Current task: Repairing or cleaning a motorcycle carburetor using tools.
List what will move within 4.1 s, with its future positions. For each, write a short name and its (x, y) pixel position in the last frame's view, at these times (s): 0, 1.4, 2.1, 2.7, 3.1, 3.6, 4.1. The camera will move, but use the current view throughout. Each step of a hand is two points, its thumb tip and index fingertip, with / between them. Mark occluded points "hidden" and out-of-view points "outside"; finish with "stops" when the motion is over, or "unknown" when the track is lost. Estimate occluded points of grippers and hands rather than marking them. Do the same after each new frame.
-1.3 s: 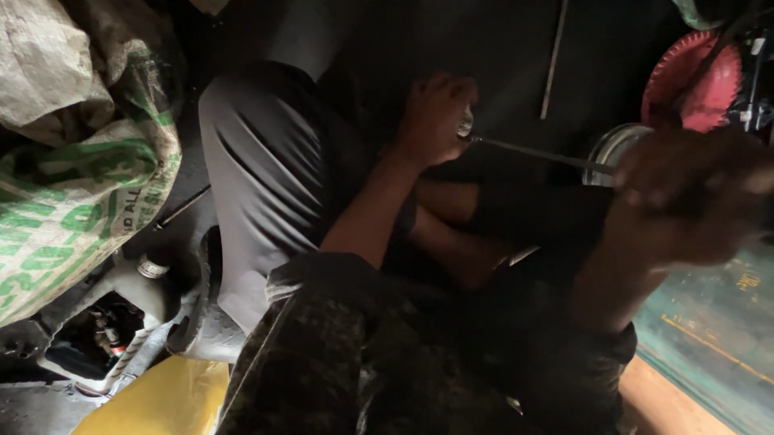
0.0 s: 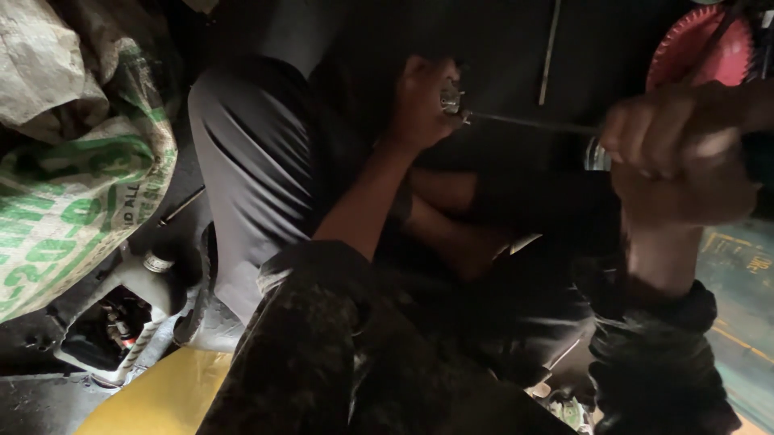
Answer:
long green-handled screwdriver: (599, 130) (595, 143) (643, 126) (612, 156) (612, 125) (591, 136) (577, 131)
left hand: (464, 109)/(453, 79) (455, 123)/(449, 92) (461, 129)/(453, 91) (462, 133)/(457, 90) (459, 123)/(458, 78) stops
right hand: (689, 134)/(661, 161) (764, 181)/(696, 185) (722, 198)/(709, 210) outside/(716, 190) outside/(734, 154) outside/(720, 166) (747, 164)/(689, 191)

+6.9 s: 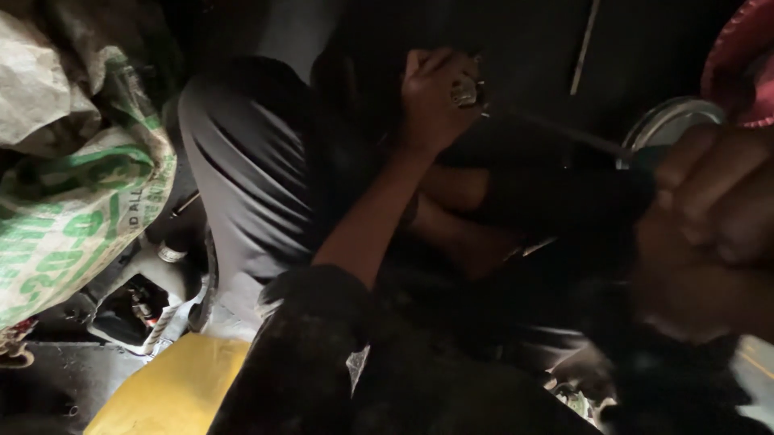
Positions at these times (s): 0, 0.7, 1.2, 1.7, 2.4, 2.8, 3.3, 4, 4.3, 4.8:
long green-handled screwdriver: (631, 156) (635, 170) (626, 154) hidden hidden hidden (578, 159) (742, 212) (760, 75) (700, 111)
left hand: (477, 96)/(470, 71) (473, 103)/(464, 79) (471, 95)/(463, 72) (474, 105)/(467, 77) (474, 108)/(466, 72) (466, 109)/(462, 74) (469, 89)/(457, 58) (472, 95)/(462, 69) stops
right hand: (734, 197)/(731, 226) outside/(720, 214) (767, 180)/(732, 210) (697, 299)/(641, 250) unknown

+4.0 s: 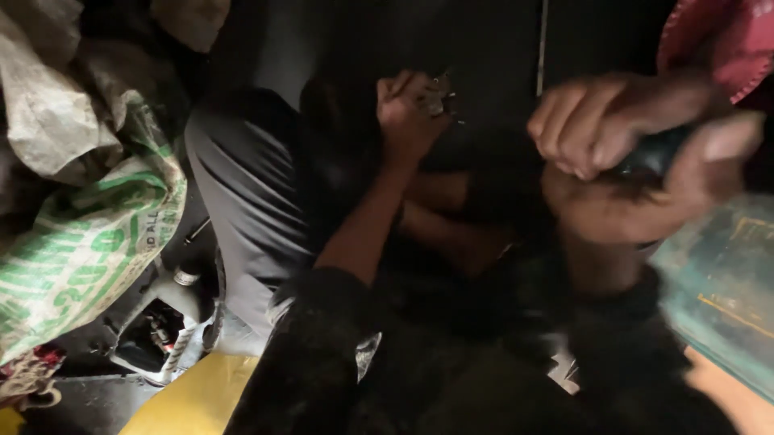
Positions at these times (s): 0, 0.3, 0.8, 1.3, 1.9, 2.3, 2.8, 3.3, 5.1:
metal carburetor: (433, 100) (430, 99) (434, 101) (432, 104) (431, 110) (426, 106) (426, 106) (431, 107) (424, 114)
long green-handled screwdriver: (641, 155) (630, 48) (600, 83) (576, 112) (592, 122) (674, 163) (562, 150) (502, 161) hidden
right hand: outside/(623, 147) (707, 26)/(608, 103) (701, 151)/(597, 171) (749, 114)/(645, 88) (617, 132)/(575, 177) (770, 145)/(654, 133) (700, 186)/(607, 159) (617, 227)/(589, 236) unknown

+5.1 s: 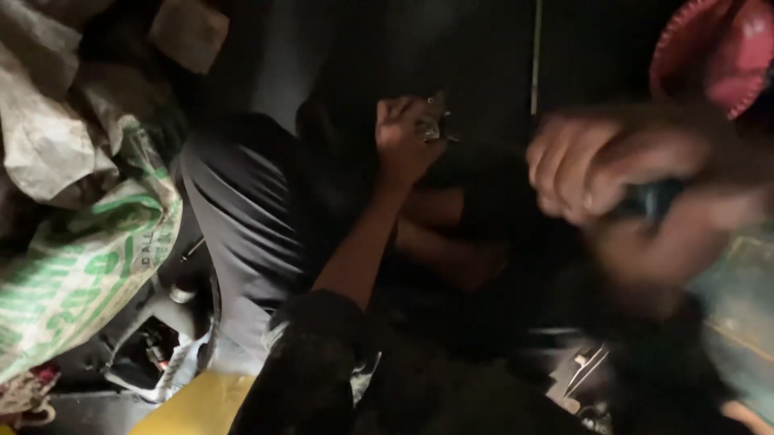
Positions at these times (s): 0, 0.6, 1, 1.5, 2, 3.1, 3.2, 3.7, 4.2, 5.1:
metal carburetor: (429, 123) (439, 114) (433, 115) (435, 113) (433, 122) (439, 127) (430, 118) (418, 64) (413, 29) (387, 6)
long green-handled screwdriver: hidden (539, 173) (588, 156) (579, 168) (570, 178) hidden hidden (605, 105) outside hidden
left hand: (448, 126)/(438, 102) (453, 128)/(440, 96) (448, 122)/(432, 99) (447, 130)/(435, 104) (450, 131)/(436, 99) (452, 139)/(442, 99) (452, 138)/(442, 97) (437, 81)/(427, 53) (433, 48)/(417, 23) (411, 28)/outside

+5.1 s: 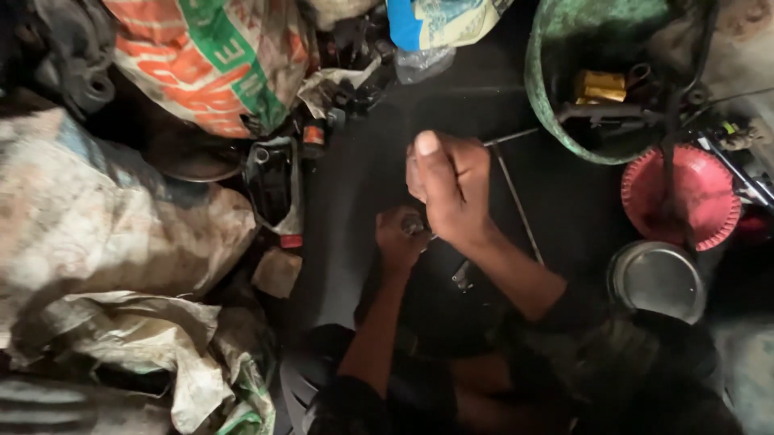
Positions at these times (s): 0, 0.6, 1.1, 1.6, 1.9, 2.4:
metal carburetor: (411, 225) (411, 240) (413, 238) (407, 233) (441, 218) (643, 352)
long green-handled screwdriver: hidden hidden (450, 189) (507, 222) hidden hidden
left hand: (431, 232)/(418, 217) (426, 231)/(414, 218) (416, 232)/(411, 221) (388, 192)/(395, 208) (400, 155)/(429, 174) (658, 211)/(648, 262)
right hand: (426, 144)/(437, 190) (435, 149)/(423, 175) (439, 118)/(442, 161) (597, 193)/(554, 193) outside/(731, 318) (635, 425)/(678, 294)

